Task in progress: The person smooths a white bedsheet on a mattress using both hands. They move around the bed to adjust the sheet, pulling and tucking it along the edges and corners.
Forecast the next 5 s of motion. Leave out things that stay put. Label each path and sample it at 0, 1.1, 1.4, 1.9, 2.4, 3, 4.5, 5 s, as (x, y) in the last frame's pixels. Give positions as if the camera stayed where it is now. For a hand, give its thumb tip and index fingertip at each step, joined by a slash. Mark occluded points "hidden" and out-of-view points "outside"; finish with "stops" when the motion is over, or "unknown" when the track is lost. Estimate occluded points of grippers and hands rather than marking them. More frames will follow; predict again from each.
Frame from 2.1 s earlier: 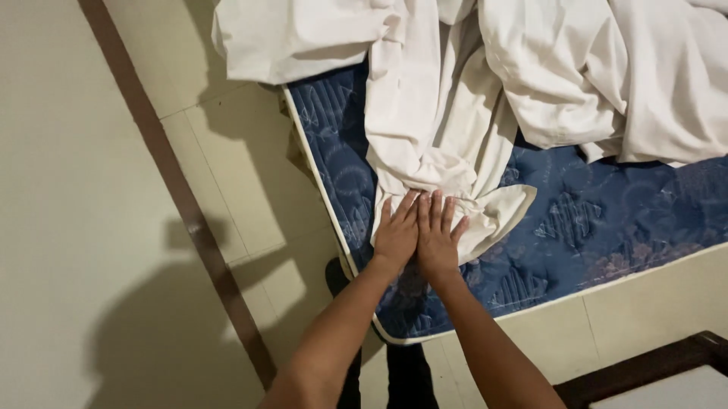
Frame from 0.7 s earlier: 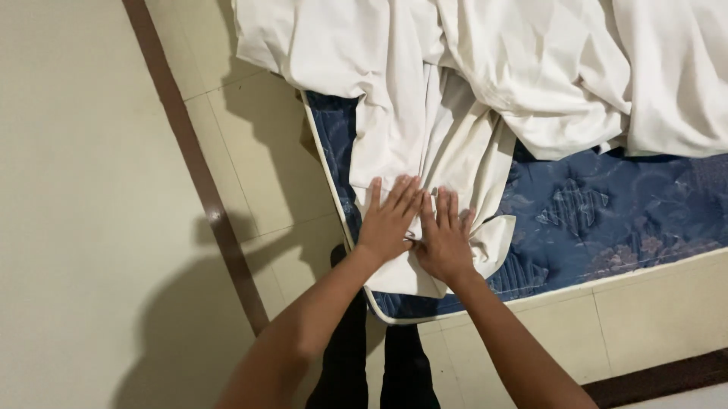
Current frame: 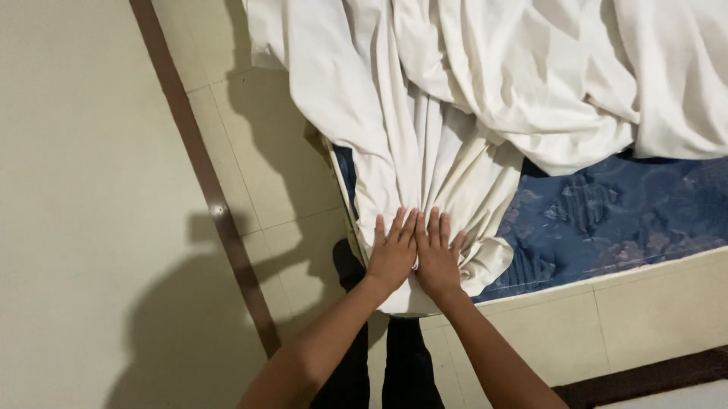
white bedsheet: (432, 148) (434, 162) (435, 160) (422, 147) (410, 138) (403, 141) (408, 169) (412, 182)
left hand: (408, 243)/(416, 214) (389, 215)/(403, 187) (383, 164)/(403, 139) (376, 187)/(398, 155) (364, 199)/(385, 148) (364, 181)/(368, 149) (364, 210)/(371, 178) (363, 244)/(371, 192)
right hand: (417, 253)/(421, 210) (386, 249)/(412, 190) (364, 216)/(404, 167) (386, 206)/(403, 165) (353, 213)/(389, 155) (368, 206)/(373, 166) (371, 213)/(368, 181) (361, 250)/(368, 196)

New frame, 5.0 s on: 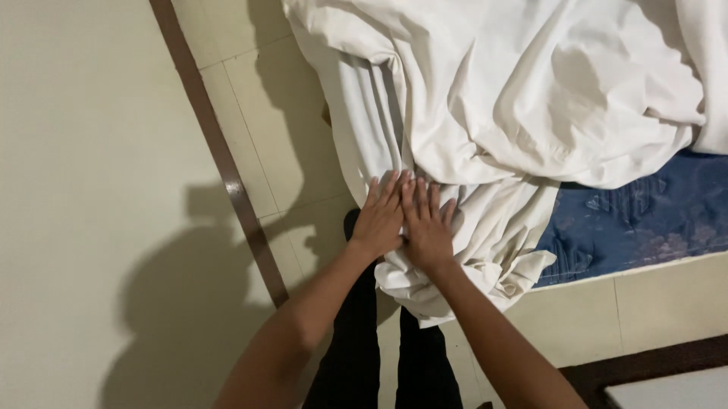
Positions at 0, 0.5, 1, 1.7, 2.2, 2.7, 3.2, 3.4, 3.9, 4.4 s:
white bedsheet: (455, 170) (470, 172) (470, 171) (444, 199) (452, 204) (456, 215) (460, 216) (470, 220) (457, 220) (460, 225)
left hand: (401, 231)/(412, 180) (400, 258)/(407, 205) (441, 275)/(431, 218) (436, 289)/(438, 244) (441, 268)/(447, 242) (451, 289)/(449, 248) (445, 277)/(448, 253) (450, 294)/(454, 272) (453, 284)/(459, 257) (461, 327)/(466, 294)
right hand: (400, 237)/(409, 184) (399, 262)/(404, 205) (437, 272)/(435, 216) (442, 291)/(450, 232) (451, 273)/(450, 241) (471, 295)/(460, 251) (475, 278)/(456, 254) (488, 300)/(463, 277) (478, 284)/(467, 255) (497, 330)/(470, 291)

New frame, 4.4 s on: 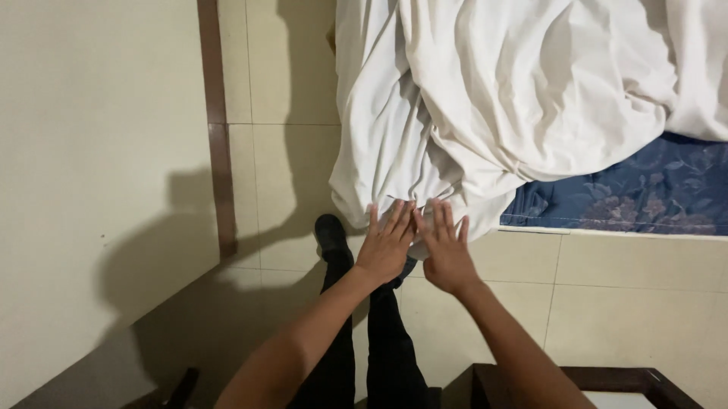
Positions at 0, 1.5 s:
white bedsheet: (427, 142) outside
left hand: (400, 248)/(413, 215) (429, 278)/(429, 224)
right hand: (434, 257)/(418, 210) (475, 271)/(494, 212)

